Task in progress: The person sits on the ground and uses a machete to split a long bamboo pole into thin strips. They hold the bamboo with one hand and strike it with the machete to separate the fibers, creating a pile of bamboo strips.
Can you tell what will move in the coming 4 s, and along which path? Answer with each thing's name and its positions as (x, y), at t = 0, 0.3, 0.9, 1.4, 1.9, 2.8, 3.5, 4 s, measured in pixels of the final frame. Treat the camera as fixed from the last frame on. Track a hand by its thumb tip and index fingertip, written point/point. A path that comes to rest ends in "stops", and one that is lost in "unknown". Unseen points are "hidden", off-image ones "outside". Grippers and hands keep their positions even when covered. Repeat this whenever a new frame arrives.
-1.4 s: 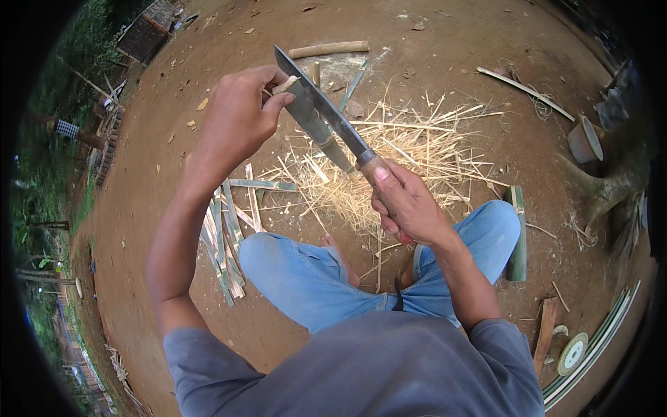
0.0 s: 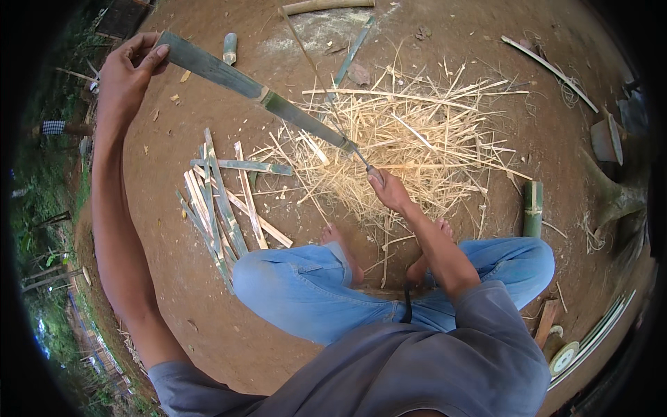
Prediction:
machete with wooden handle: (362, 158) (378, 159) (353, 159) (342, 174) (349, 169) (363, 168) (361, 158) (362, 162)
long green bamboo slat: (265, 97) (267, 87) (260, 106) (236, 131) (232, 125) (254, 104) (267, 92) (272, 83)
left hand: (163, 47)/(164, 41) (167, 35)/(170, 28) (158, 58)/(164, 49) (131, 116)/(134, 105) (130, 112)/(134, 104) (169, 43)/(176, 33) (183, 24)/(189, 16) (189, 13)/(195, 8)
right hand: (370, 173)/(377, 173) (383, 177)/(388, 180) (364, 196)/(373, 196) (356, 206)/(360, 203) (361, 203)/(365, 198) (379, 196)/(384, 201) (369, 196)/(372, 191) (369, 198)/(372, 198)

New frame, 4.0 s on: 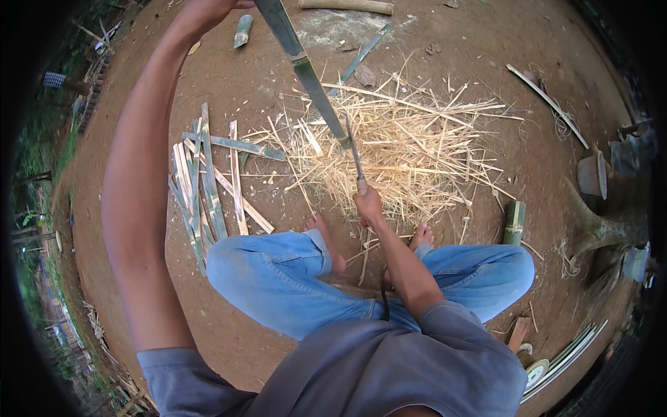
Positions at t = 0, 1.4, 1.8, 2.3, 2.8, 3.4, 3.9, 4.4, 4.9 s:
machete with wooden handle: (356, 161) (369, 179) (366, 184) (365, 185) (367, 181) (367, 180) (365, 182) (365, 181) (365, 189)
long green bamboo slat: (300, 60) (290, 81) (301, 85) (308, 84) (306, 81) (302, 83) (301, 89) (300, 90) (271, 116)
left hand: outside outside outside outside outside outside outside outside (167, 30)/(196, 41)
right hand: (358, 196)/(360, 197) (370, 195)/(373, 203) (369, 194)/(371, 210) (371, 196)/(370, 216) (367, 201)/(369, 212) (368, 203)/(372, 216) stops

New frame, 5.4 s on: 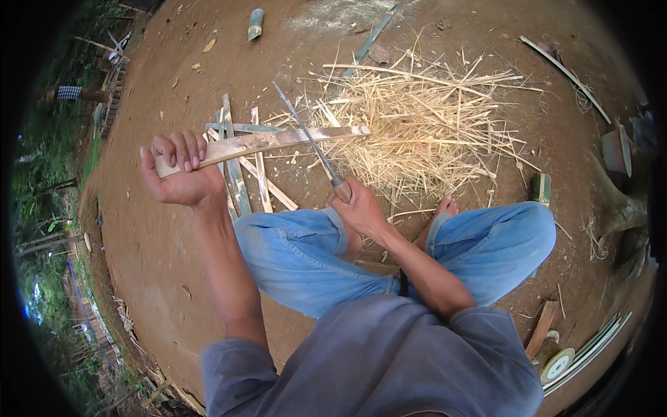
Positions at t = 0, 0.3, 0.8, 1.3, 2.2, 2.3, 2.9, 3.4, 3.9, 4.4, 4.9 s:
machete with wooden handle: (315, 146) (291, 159) (314, 159) (343, 143) (377, 147) (352, 151) (331, 129) (338, 135) (379, 140) (350, 141) (366, 144)
long green bamboo slat: (255, 143) (258, 157) (261, 156) (263, 143) (261, 126) (258, 124) (279, 123) (274, 119) (271, 114) (255, 129) (262, 111)
left hand: (143, 146)/(170, 162) (146, 183)/(170, 195) (147, 187)/(168, 200) (139, 159)/(156, 174) (138, 123)/(153, 135) (137, 119)/(152, 132) (147, 141)/(165, 159) (143, 128)/(159, 148) (142, 115)/(156, 136) (137, 129)/(150, 140) (141, 95)/(151, 106)
right hand: (336, 198)/(343, 186) (324, 202)/(330, 193) (347, 196)/(350, 189) (361, 178)/(364, 172) (382, 175)/(385, 178) (374, 180)/(377, 181) (348, 176)/(351, 171) (361, 179)/(363, 177) (379, 171)/(380, 173) (364, 176)/(367, 178) (371, 175)/(374, 173)

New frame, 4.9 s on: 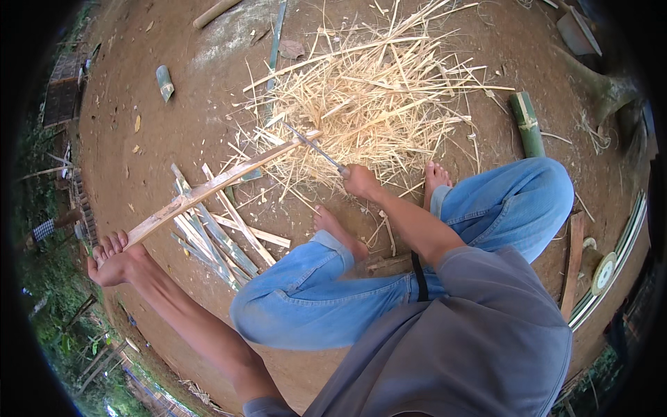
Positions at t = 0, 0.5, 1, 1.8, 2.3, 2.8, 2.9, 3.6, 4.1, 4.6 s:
machete with wooden handle: (321, 152) (304, 161) (343, 147) (311, 157) (300, 165) (323, 153) (295, 173) (331, 146) (308, 158) (303, 171)
long green bamboo slat: (196, 195) (190, 191) (204, 215) (203, 219) (198, 218) (207, 212) (201, 219) (190, 192) (197, 196) (196, 201)
left hand: (89, 256)/(102, 260) (79, 245)/(92, 249) (112, 286)/(127, 291) (110, 293)/(126, 297) (111, 301)/(127, 302) (107, 291)/(125, 296) (105, 290)/(122, 295) (84, 245)/(96, 252) (90, 261)/(106, 267) (93, 266)/(108, 272)
right hand: (341, 180)/(343, 176) (341, 175)/(344, 175) (364, 175)/(370, 183) (344, 177)/(348, 175) (341, 184)/(343, 181) (345, 182)/(349, 184) (339, 189)/(342, 188) (350, 173)/(353, 174) (344, 187)/(345, 183) (341, 190)/(345, 187)

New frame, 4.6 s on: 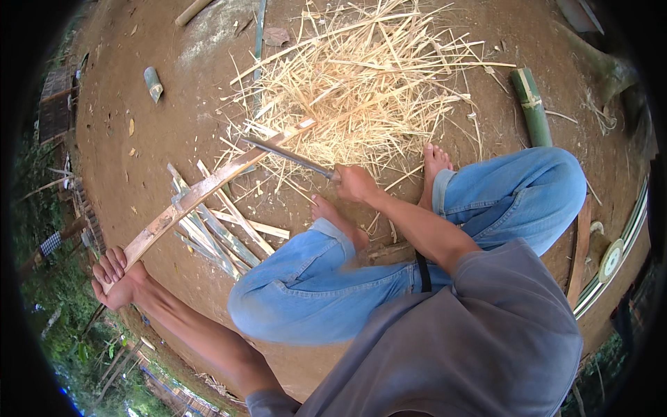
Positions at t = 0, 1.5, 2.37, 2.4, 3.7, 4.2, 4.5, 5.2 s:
machete with wooden handle: (297, 160) (321, 142) (329, 137) (328, 136) (242, 193) (262, 177) (278, 163) (303, 147)
long green bamboo slat: (187, 202) (185, 199) (186, 205) (185, 207) (180, 221) (186, 237) (187, 230) (190, 221)
left hand: (92, 280)/(107, 283) (87, 273)/(101, 276) (95, 288)/(111, 290) (96, 288)/(112, 291) (96, 299)/(115, 301) (114, 321)/(134, 319) (109, 320)/(129, 318) (106, 317)/(127, 315)
right hand: (338, 177)/(342, 173) (350, 165)/(354, 164) (351, 162)/(354, 164) (350, 162)/(353, 164) (307, 211)/(309, 208) (313, 206)/(312, 200) (325, 192)/(327, 187) (339, 170)/(344, 170)

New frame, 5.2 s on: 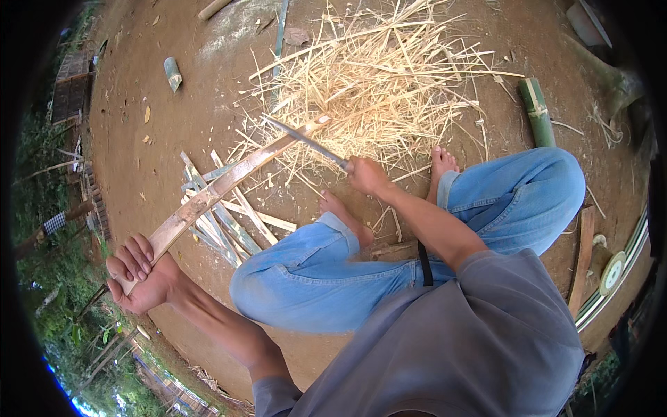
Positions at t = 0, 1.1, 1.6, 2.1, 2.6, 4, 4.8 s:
machete with wooden handle: (315, 145) (331, 137) (352, 135) (348, 130) (354, 131) (320, 150) (310, 161)
long green bamboo slat: (204, 199) (212, 197) (211, 195) (216, 196) (192, 184) (267, 109) (162, 221)
left hand: (109, 281)/(131, 282) (118, 293)/(140, 291) (119, 293)/(141, 295) (133, 306)/(147, 298) (93, 265)/(112, 268) (217, 174)/(221, 176) (101, 272)/(121, 275)
right hand: (348, 168)/(353, 169) (352, 166)/(356, 165) (365, 163)/(369, 171) (366, 165)/(370, 164) (376, 154)/(382, 159) (342, 185)/(351, 185) (328, 197)/(333, 191)

